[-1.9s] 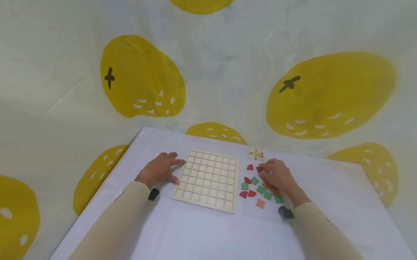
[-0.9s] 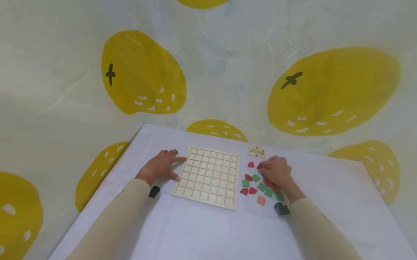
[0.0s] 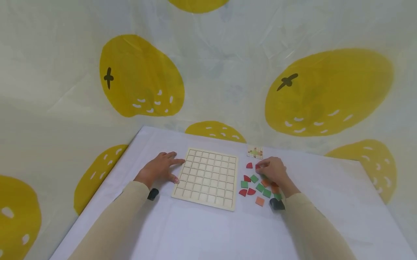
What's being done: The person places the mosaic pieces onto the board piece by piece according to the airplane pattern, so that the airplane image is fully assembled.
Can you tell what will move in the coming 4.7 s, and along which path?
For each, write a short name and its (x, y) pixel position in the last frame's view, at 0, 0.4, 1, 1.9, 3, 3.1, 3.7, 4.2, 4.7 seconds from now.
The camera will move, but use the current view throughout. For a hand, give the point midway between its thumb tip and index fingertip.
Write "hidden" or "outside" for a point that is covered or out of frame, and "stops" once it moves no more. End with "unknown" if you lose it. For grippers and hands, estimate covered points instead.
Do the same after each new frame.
red quarter-circle mosaic piece: (258, 167) (258, 168) (254, 167) (248, 169) (239, 170) (239, 170) (237, 170) (235, 171) (233, 171)
right hand: (261, 169) (261, 169) (257, 170) (250, 171) (242, 171) (241, 171) (239, 172) stops

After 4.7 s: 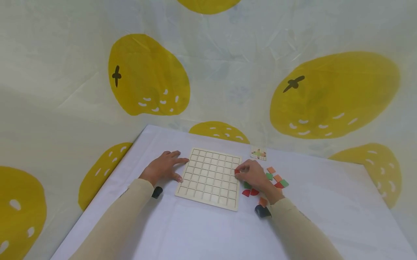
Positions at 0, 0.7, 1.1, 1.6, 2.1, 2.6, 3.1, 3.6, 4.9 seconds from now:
right hand: (239, 173) (238, 173) (237, 173) (236, 173) (236, 173) (234, 171) (236, 172) (239, 173) (264, 187)

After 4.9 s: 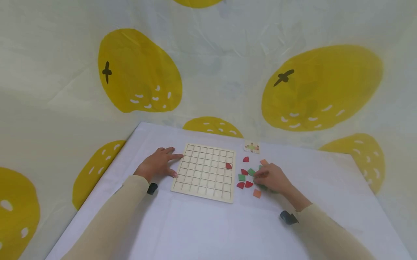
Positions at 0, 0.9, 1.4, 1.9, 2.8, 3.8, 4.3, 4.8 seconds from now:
orange square mosaic piece: (257, 194) (257, 194) (256, 194) (256, 192) (254, 192) (246, 182) (241, 180) (238, 178)
right hand: (258, 179) (262, 195) (261, 196) (260, 195) (260, 194) (251, 186) (247, 183) (243, 182)

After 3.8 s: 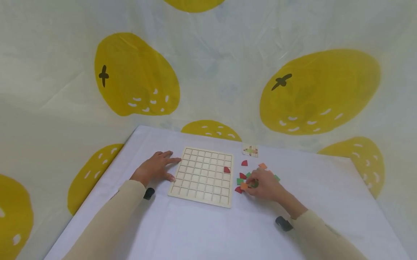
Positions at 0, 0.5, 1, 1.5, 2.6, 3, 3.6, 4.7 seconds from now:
orange square mosaic piece: (244, 186) (240, 183) (236, 182) (233, 180) (229, 178) (228, 178) stops
right hand: (249, 190) (246, 187) (241, 186) (238, 185) (234, 181) (233, 181) stops

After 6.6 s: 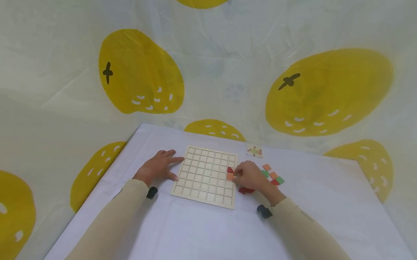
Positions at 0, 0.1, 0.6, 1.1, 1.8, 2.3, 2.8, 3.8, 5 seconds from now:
red quarter-circle mosaic piece: (250, 191) (250, 191) (250, 191) (250, 191) (250, 191) (250, 191) (250, 188) (243, 184) (235, 184)
right hand: (237, 179) (239, 179) (253, 181) (265, 184) (262, 188) (254, 190) (250, 191) (243, 189) (236, 188)

